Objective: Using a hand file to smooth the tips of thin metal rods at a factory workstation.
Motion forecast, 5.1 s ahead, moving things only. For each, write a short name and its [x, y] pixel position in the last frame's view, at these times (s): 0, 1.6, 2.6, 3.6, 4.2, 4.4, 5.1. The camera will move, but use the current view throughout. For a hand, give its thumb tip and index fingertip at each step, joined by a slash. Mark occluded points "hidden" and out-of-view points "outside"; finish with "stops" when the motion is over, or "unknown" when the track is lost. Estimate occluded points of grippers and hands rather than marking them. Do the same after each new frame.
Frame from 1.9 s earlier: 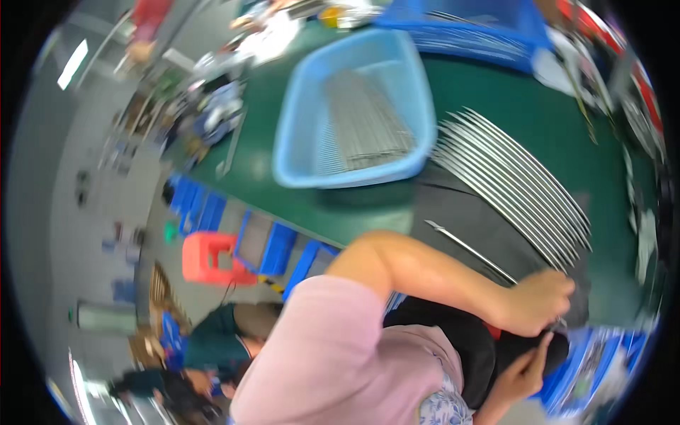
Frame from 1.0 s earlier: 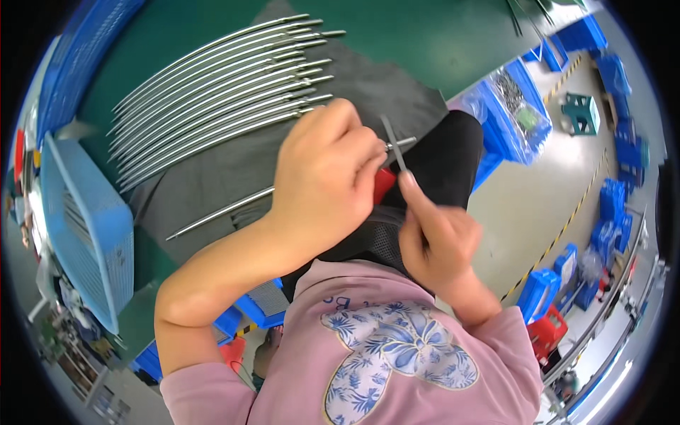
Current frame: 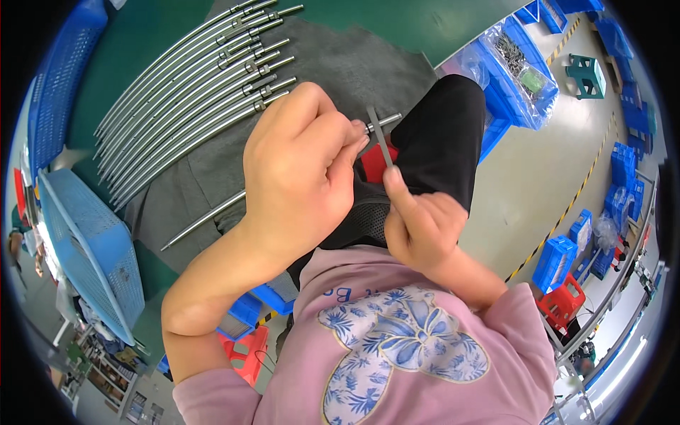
flat metal hand file: [380, 138] [375, 111] [378, 122] [382, 135] [379, 126] [373, 117] [410, 183]
right hand: [400, 199]/[386, 164] [407, 188]/[392, 149] [420, 198]/[404, 161] [412, 201]/[397, 168] [397, 180]/[380, 148] [391, 176]/[375, 146] [421, 207]/[409, 195]

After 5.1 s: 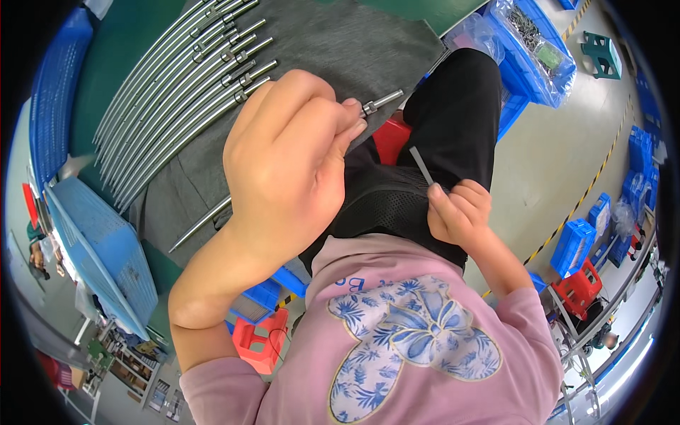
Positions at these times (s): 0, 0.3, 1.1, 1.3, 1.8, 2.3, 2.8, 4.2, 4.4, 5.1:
thin pointed steel rod with collar: [223, 204] [225, 203] [231, 199] [237, 195] [239, 193] [237, 197] [237, 199] [236, 200] [232, 201] [224, 203]
flat metal hand file: [422, 167] [425, 157] [386, 95] [394, 103] [378, 70] [373, 68] [391, 94] hidden hidden [388, 143]
left hand: [347, 127]/[343, 123] [348, 124]/[346, 123] [357, 119]/[353, 116] [360, 120]/[355, 120] [363, 120]/[351, 120] [363, 121]/[354, 123] [362, 119]/[352, 124] [357, 112]/[345, 116] [354, 118]/[345, 119] [348, 125]/[342, 124]
right hand: [435, 192]/[420, 181] [433, 201]/[423, 180] [409, 172]/[387, 126] [413, 181]/[392, 140] [413, 165]/[390, 119] [413, 166]/[388, 111] [420, 180]/[395, 132] [411, 172]/[395, 132] [413, 174]/[391, 132] [418, 201]/[400, 170]

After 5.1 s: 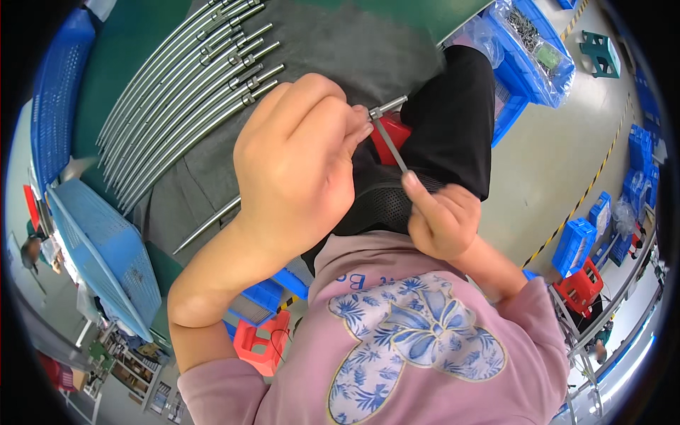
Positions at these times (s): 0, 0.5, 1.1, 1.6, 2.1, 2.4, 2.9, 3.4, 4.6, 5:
thin pointed steel rod with collar: [231, 205] [223, 211] [225, 213] [229, 208] [227, 215] [202, 234] [271, 120] hidden [235, 241] [243, 227]
flat metal hand file: [391, 146] [445, 162] [436, 79] [450, 40] hidden hidden hidden hidden [441, 58] [407, 108]
left hand: [352, 128]/[347, 127] [350, 135]/[348, 126] [354, 137]/[346, 136] [356, 131]/[351, 132] [350, 122]/[346, 117] [351, 103]/[349, 95] [409, 62]/[391, 49] unknown
right hand: [420, 203]/[403, 172] [444, 209]/[438, 185] [386, 72]/[422, 22] [417, 64]/[435, 38] [397, 79]/[411, 72] [387, 71]/[391, 53] [458, 29]/[458, 9] [303, 45]/[281, 64] [437, 142]/[442, 94] [427, 177]/[422, 151]

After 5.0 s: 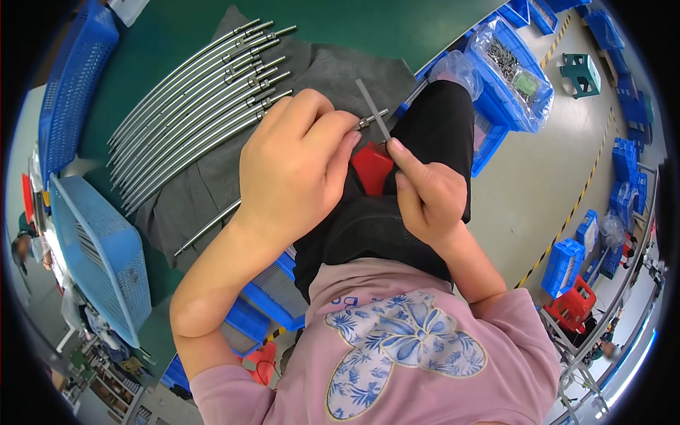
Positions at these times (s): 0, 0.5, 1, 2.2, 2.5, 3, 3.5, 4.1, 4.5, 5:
thin pointed steel rod with collar: [232, 207] [243, 204] [232, 213] [243, 204] [259, 208] [260, 209] [256, 209] [251, 212] [246, 209] [245, 210]
flat metal hand file: [374, 110] [365, 108] [343, 146] [368, 144] [383, 140] [388, 136] [380, 116] [376, 126] [408, 162] [392, 136]
left hand: [347, 137]/[348, 127] [353, 138]/[350, 134] [328, 143]/[324, 145] [349, 141]/[347, 140] [360, 146]/[357, 142] [361, 148]/[361, 144] [359, 149]/[358, 141] [354, 149]/[358, 138] [351, 143]/[355, 131] [351, 145]/[351, 134]
right hand: [398, 173]/[387, 142] [394, 169]/[374, 141] [375, 188]/[361, 158] [378, 165]/[366, 149] [389, 161]/[380, 146] [392, 163]/[382, 150] [388, 163]/[379, 145] [385, 166]/[375, 151] [412, 197]/[407, 183] [414, 198]/[403, 168]

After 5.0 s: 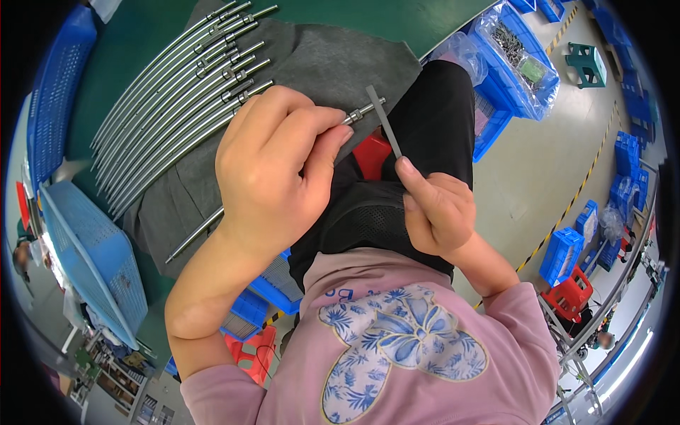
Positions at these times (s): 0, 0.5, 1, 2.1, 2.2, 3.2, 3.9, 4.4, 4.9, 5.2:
flat metal hand file: [385, 122] [340, 78] [354, 75] [373, 120] [383, 136] [414, 173] [402, 160] [415, 138] [409, 146] [379, 149]
left hand: [335, 134]/[334, 122] [341, 131]/[338, 125] [347, 130]/[342, 125] [345, 136]/[344, 131] [347, 136]/[344, 129] [340, 136]/[334, 139] [339, 147]/[334, 146] [339, 139]/[338, 129] [339, 138]/[338, 127] [335, 134]/[339, 117]
right hand: [410, 191]/[397, 159] [398, 168]/[369, 129] [413, 178]/[375, 135] [422, 195]/[384, 157] [428, 207]/[393, 173] [435, 228]/[426, 200] [413, 224]/[412, 184] [420, 212]/[422, 164] [418, 215]/[416, 177] [405, 212]/[388, 182]

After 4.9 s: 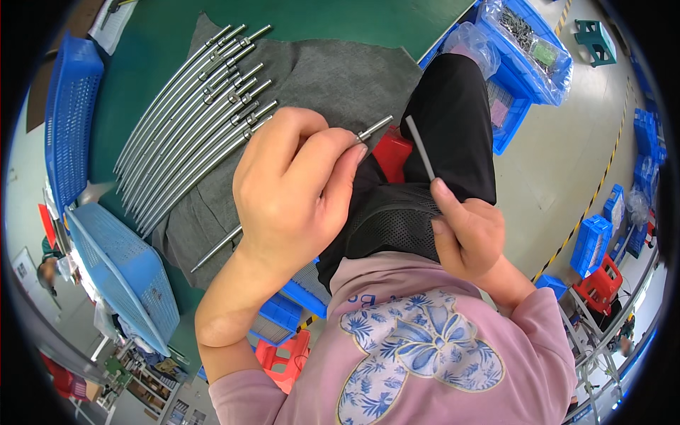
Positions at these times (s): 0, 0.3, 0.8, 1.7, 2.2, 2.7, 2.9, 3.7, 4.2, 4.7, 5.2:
flat metal hand file: [421, 149] [391, 154] [365, 107] [380, 130] [377, 130] [372, 125] [370, 120] [360, 107] [347, 97] [410, 173] [408, 139]
left hand: [348, 149]/[344, 140] [344, 146]/[343, 131] [348, 144]/[350, 135] [351, 150]/[350, 139] [344, 145]/[342, 136] [342, 145]/[340, 136] [342, 142]/[339, 136] [341, 142]/[341, 139] [339, 134]/[331, 134] [339, 141]/[333, 133] [341, 148]/[336, 138]
right hand: [436, 217]/[428, 181] [424, 214]/[401, 187] [412, 186]/[378, 149] [411, 181]/[380, 158] [398, 167]/[373, 150] [401, 167]/[371, 150] [401, 169]/[367, 142] [403, 170]/[368, 145] [393, 159]/[363, 138] [430, 215]/[417, 199] [437, 206]/[418, 172]

